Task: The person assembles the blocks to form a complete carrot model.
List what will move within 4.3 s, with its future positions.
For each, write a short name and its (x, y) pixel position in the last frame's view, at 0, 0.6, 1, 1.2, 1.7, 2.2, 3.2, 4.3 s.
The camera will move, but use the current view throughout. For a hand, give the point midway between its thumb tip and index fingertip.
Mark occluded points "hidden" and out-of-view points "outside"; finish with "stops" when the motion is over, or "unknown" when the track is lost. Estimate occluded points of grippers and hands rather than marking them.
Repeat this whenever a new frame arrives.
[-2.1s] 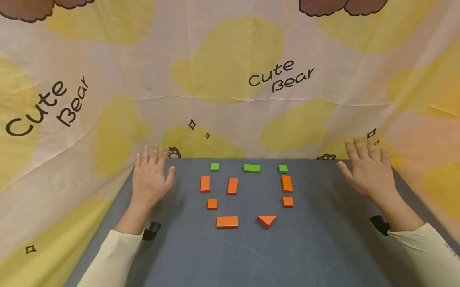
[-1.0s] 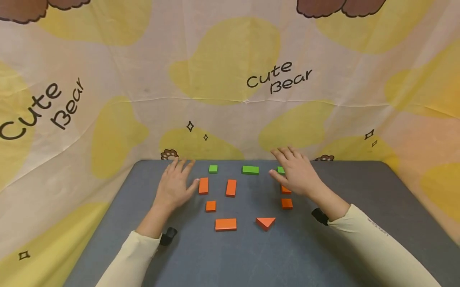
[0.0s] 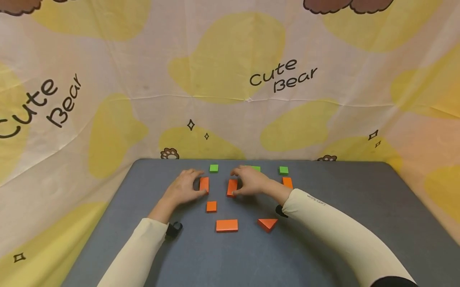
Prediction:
orange rectangular block: (204, 185) (204, 185) (204, 185) (205, 185) (224, 186) (235, 188) stops
orange rectangular block: (232, 187) (232, 188) (237, 188) (243, 187) stops
left hand: (203, 182) (204, 185) (204, 185) (205, 186) (224, 186) (235, 189) stops
right hand: (229, 185) (229, 188) (233, 188) (239, 189) (244, 188) (245, 189) (250, 184) (284, 186)

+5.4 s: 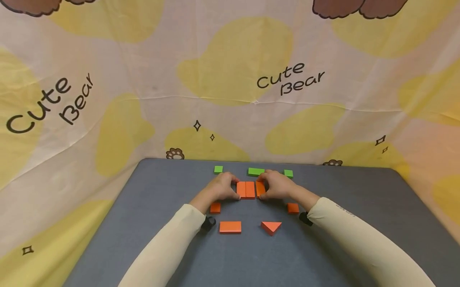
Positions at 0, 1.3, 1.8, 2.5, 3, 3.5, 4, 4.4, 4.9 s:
green rectangular block: (256, 171) (256, 171) (255, 171) (253, 172) (248, 176) stops
right hand: (256, 191) (254, 183) (254, 171) (251, 173) (246, 177) (247, 177) (248, 177) (260, 173) (277, 171)

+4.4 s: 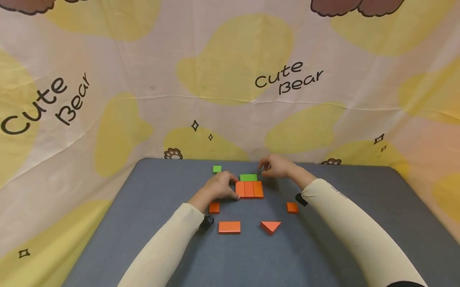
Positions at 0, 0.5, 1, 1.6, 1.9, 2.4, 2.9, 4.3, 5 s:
green square block: (288, 171) (287, 171) (287, 172) (268, 171) (262, 171) stops
left hand: (237, 190) (237, 190) (237, 190) (237, 189) (236, 190) (236, 190) (237, 190) (216, 169) (219, 170)
right hand: (259, 172) (276, 171) (284, 173) (265, 171) (259, 171) (256, 171) (258, 175) (258, 190) (257, 190)

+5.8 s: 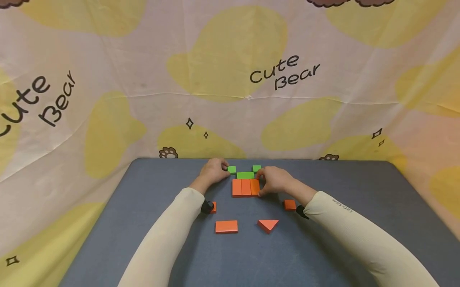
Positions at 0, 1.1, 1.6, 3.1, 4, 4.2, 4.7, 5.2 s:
orange square block: (213, 207) (213, 207) (211, 207) (240, 200) stops
orange square block: (290, 205) (290, 205) (290, 205) (290, 205) (259, 200) (254, 200) stops
left hand: (227, 170) (219, 190) (210, 209) (238, 202) stops
right hand: (255, 188) (255, 188) (254, 188) (283, 205) (255, 202) (251, 201) stops

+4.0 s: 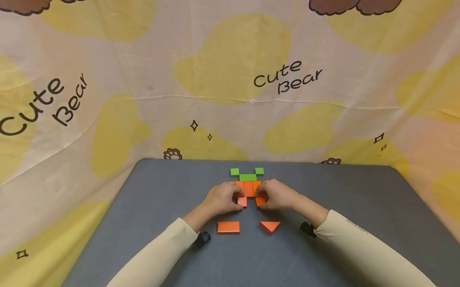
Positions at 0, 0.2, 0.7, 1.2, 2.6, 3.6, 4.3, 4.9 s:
orange rectangular block: (229, 227) (229, 227) (229, 227) (229, 227) (229, 227) (244, 215) (249, 211) (249, 211)
left hand: (240, 203) (240, 203) (240, 203) (239, 204) (227, 225) (239, 217) (245, 213) (245, 212)
right hand: (257, 203) (253, 203) (250, 203) (252, 201) (256, 191) (264, 215) (265, 228) (265, 229)

